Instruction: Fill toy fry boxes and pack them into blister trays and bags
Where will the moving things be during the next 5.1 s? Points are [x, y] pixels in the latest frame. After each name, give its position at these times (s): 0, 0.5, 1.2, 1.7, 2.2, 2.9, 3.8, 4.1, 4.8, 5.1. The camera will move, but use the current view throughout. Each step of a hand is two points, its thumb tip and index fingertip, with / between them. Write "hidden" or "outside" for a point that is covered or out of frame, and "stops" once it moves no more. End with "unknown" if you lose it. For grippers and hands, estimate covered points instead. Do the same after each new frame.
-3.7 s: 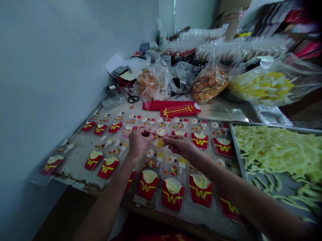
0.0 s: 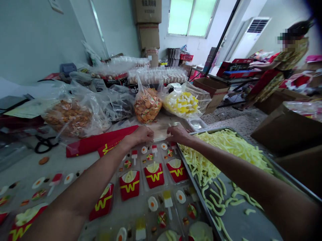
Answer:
stack of clear plastic bags: [161, 132] [161, 132] [163, 130] [158, 126] [105, 177] outside outside stops
right hand: [167, 140]/[168, 134] [167, 142]/[170, 137] [167, 142]/[170, 136] [167, 136]/[174, 127] [109, 180]/[119, 177] outside/[136, 222] unknown

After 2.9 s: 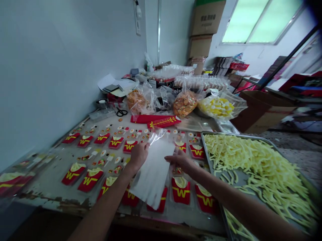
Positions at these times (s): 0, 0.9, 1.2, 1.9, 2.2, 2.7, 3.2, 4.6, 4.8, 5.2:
toy fries blister tray: [79, 166] [79, 166] [78, 167] [61, 163] [60, 166] [69, 173] [92, 172] [134, 146] [136, 146] [137, 145]
clear plastic bag: hidden [50, 216] outside outside outside outside outside [114, 144] [118, 144] [121, 143]
left hand: [148, 144]/[149, 148] [47, 204]/[53, 212] [19, 217]/[18, 225] [23, 219]/[15, 227] [37, 218]/[28, 224] [39, 216]/[37, 216] [55, 198]/[58, 193] [121, 136]/[120, 136] [124, 136]/[123, 136] [125, 137]/[126, 137]
right hand: [165, 159]/[167, 156] [55, 180]/[60, 182] [87, 164]/[68, 163] [68, 172]/[42, 158] [67, 174]/[40, 158] [76, 178]/[47, 168] [96, 180]/[72, 170] [131, 156]/[131, 136] [136, 155]/[132, 137] [137, 154]/[133, 135]

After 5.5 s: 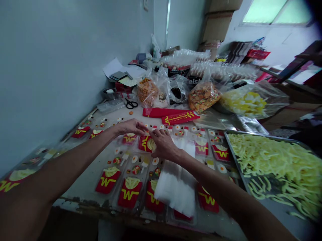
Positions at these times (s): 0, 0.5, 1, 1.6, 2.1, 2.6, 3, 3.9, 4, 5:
toy fries blister tray: [153, 144] [148, 143] [144, 145] [140, 149] [128, 147] [129, 153] [124, 155] [137, 146] stops
clear plastic bag: [141, 141] [140, 143] [141, 145] [140, 149] [128, 147] [129, 153] [124, 155] [134, 146] stops
left hand: [146, 137]/[150, 132] [137, 145]/[139, 140] [143, 141]/[143, 142] [143, 143]/[144, 144] [135, 155]/[127, 137] [131, 163]/[133, 136] [124, 166]/[130, 139] [111, 168]/[114, 140] [119, 167]/[119, 138] [135, 159]/[133, 138]
right hand: [153, 155]/[148, 133] [147, 158]/[153, 135] [153, 162]/[159, 144] [152, 148]/[152, 150] [149, 148]/[152, 148] [152, 146]/[155, 147] [146, 149]/[153, 147] [152, 139]/[156, 140] [151, 139]/[155, 139] [147, 134]/[147, 134]

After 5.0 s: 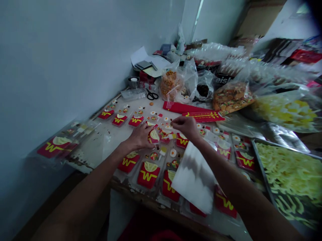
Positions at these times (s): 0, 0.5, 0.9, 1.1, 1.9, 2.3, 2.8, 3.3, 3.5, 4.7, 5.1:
toy fries blister tray: [157, 135] [157, 135] [157, 134] [155, 137] [143, 136] [106, 141] [92, 147] stops
clear plastic bag: [156, 135] [156, 135] [157, 134] [155, 137] [143, 136] [106, 141] [92, 147] stops
clear plastic bag: hidden hidden hidden hidden hidden hidden hidden [191, 152] [189, 156] [84, 199] [87, 194]
left hand: [154, 147]/[154, 128] [154, 147]/[154, 126] [150, 145]/[155, 123] [156, 147]/[161, 123] [145, 149]/[150, 120] [119, 146]/[114, 131] [183, 155]/[178, 151] [190, 140]/[187, 141] [188, 137]/[184, 138] [86, 186]/[88, 189] [87, 186]/[89, 188]
right hand: [170, 126]/[170, 126] [174, 131]/[171, 131] [175, 134]/[175, 135] [167, 137]/[170, 139] [156, 134]/[159, 135] [176, 130]/[174, 129] [237, 156]/[234, 160] [228, 153]/[228, 143] [208, 142]/[213, 122] [127, 163]/[126, 162] [128, 165]/[125, 163]

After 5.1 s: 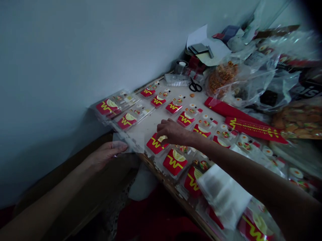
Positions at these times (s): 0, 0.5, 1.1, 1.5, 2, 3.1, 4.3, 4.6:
toy fries blister tray: [163, 139] [161, 139] [162, 130] [163, 132] [162, 130] [182, 153] [210, 153] [211, 151]
clear plastic bag: [126, 153] [123, 158] [125, 167] [123, 170] [121, 165] [134, 162] [188, 143] [191, 142]
left hand: [127, 146]/[127, 149] [127, 145]/[124, 146] [142, 154]/[138, 156] [134, 146]/[134, 147] [131, 150]/[124, 151] [161, 142]/[151, 140] [205, 148]/[208, 145] [221, 152]/[218, 152]
right hand: [160, 145]/[158, 142] [157, 146]/[155, 143] [160, 134]/[150, 131] [159, 138]/[150, 130] [161, 139]/[149, 122] [181, 165]/[171, 139] [216, 177]/[231, 157] [221, 178]/[235, 166]

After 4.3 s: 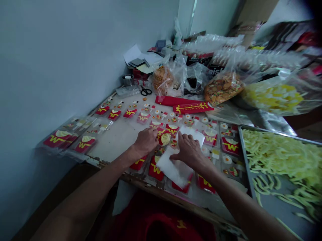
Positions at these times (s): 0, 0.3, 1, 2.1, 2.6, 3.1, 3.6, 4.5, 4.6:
toy fries blister tray: [168, 139] [167, 138] [151, 137] hidden [86, 134] stops
clear plastic bag: [153, 139] [154, 137] [151, 137] hidden [86, 134] stops
clear plastic bag: hidden hidden hidden hidden [178, 144] [137, 151] [111, 142] stops
left hand: [155, 138]/[158, 134] [164, 135]/[165, 136] [169, 142]/[172, 142] unknown
right hand: [170, 155]/[175, 135] [172, 155]/[179, 140] [168, 142]/[170, 144] [224, 141]/[222, 139] [218, 138]/[216, 133] [135, 118]/[136, 120] [120, 117]/[109, 114] [122, 114]/[114, 109] [122, 114]/[114, 109]

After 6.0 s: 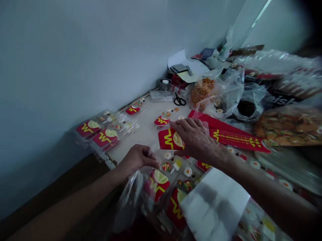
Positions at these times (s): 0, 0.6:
toy fries blister tray: [179, 140] [188, 161]
clear plastic bag: [133, 194] [149, 173]
left hand: [160, 165]/[152, 158] [166, 156]/[161, 146]
right hand: [174, 152]/[169, 124] [185, 180]/[176, 148]

